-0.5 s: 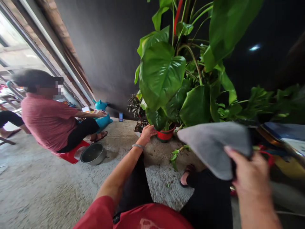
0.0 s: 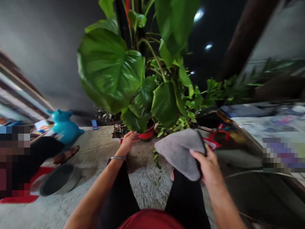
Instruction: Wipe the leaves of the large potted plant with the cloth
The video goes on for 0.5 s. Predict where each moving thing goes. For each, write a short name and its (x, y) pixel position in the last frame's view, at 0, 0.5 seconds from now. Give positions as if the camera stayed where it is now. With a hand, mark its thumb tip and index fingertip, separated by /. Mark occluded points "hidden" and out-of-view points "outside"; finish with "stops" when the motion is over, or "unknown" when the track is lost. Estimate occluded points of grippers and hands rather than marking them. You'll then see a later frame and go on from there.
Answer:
grey and yellow cloth: (182, 151) (159, 159)
right hand: (191, 146)/(192, 140) (168, 160)/(169, 153)

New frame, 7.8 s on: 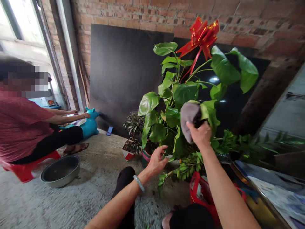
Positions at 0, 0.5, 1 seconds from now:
grey and yellow cloth: (192, 119) (180, 107) (171, 168)
left hand: (165, 160)/(166, 147) (138, 171)/(139, 168) (160, 182)/(166, 169)
right hand: (187, 127)/(194, 125) (177, 118)/(183, 112) (171, 173)/(174, 165)

